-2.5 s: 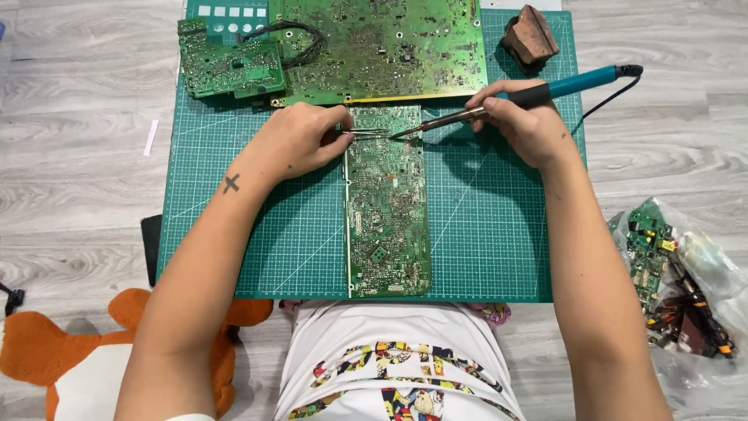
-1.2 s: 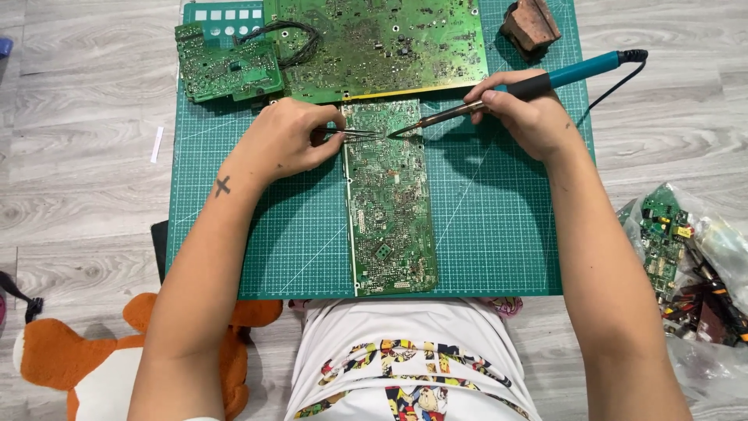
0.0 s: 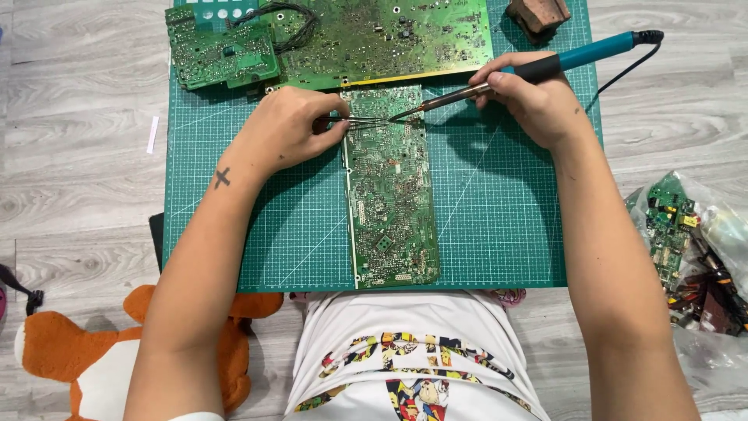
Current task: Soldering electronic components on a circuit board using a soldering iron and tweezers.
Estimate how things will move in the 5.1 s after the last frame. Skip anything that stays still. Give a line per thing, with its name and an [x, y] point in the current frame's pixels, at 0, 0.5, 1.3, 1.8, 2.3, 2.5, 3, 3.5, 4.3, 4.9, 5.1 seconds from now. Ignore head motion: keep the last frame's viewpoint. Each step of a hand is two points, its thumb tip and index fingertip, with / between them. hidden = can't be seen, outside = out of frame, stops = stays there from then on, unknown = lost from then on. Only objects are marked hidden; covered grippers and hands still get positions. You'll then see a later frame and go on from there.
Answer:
teal and black soldering iron: [532, 71] [639, 83] [632, 187] [653, 185] [670, 187] [669, 137] [539, 67] [519, 85] stops
metal tweezers: [352, 119] [123, 61] [170, 153] [172, 159] [162, 162] [188, 140] [340, 112] [328, 134] [344, 136] stops
green gridded cutting mat: [380, 125] [380, 125] [381, 140] [374, 135] [367, 134] stops
left hand: [340, 122]/[341, 115] [147, 41]/[150, 81] [186, 171]/[176, 185] [183, 175]/[175, 189] [163, 171]/[150, 189] [191, 138]/[186, 166] [334, 123]/[327, 121] [328, 136]/[306, 142] [342, 135]/[313, 144] stops
right hand: [492, 80]/[476, 77] [589, 84]/[592, 64] [607, 174]/[617, 155] [630, 168]/[638, 153] [646, 176]/[653, 151] [691, 153]/[661, 112] [495, 67]/[482, 77] [477, 94]/[457, 95] stops

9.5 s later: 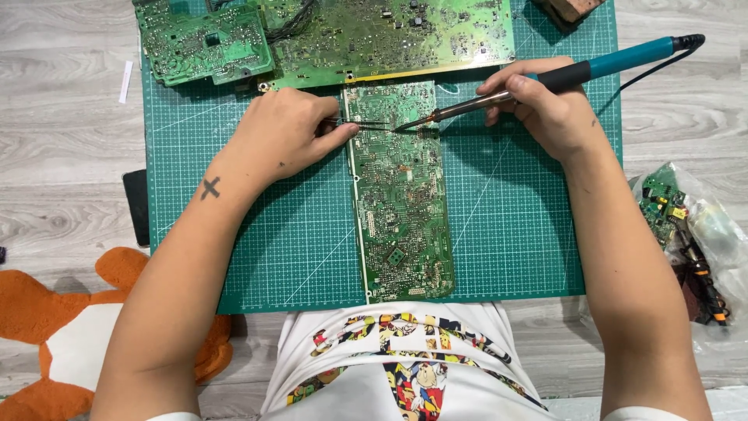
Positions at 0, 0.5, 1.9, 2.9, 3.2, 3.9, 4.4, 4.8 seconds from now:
teal and black soldering iron: [555, 80] [555, 79] [546, 86] [544, 86] stops
metal tweezers: [353, 122] [348, 113] [335, 120] stops
left hand: [350, 127]/[320, 131] [341, 119]/[324, 117] [325, 124]/[318, 114] stops
right hand: [510, 86]/[484, 87] [509, 87]/[483, 87] [501, 95]/[475, 88] [500, 98]/[472, 88] [498, 99]/[471, 89] stops

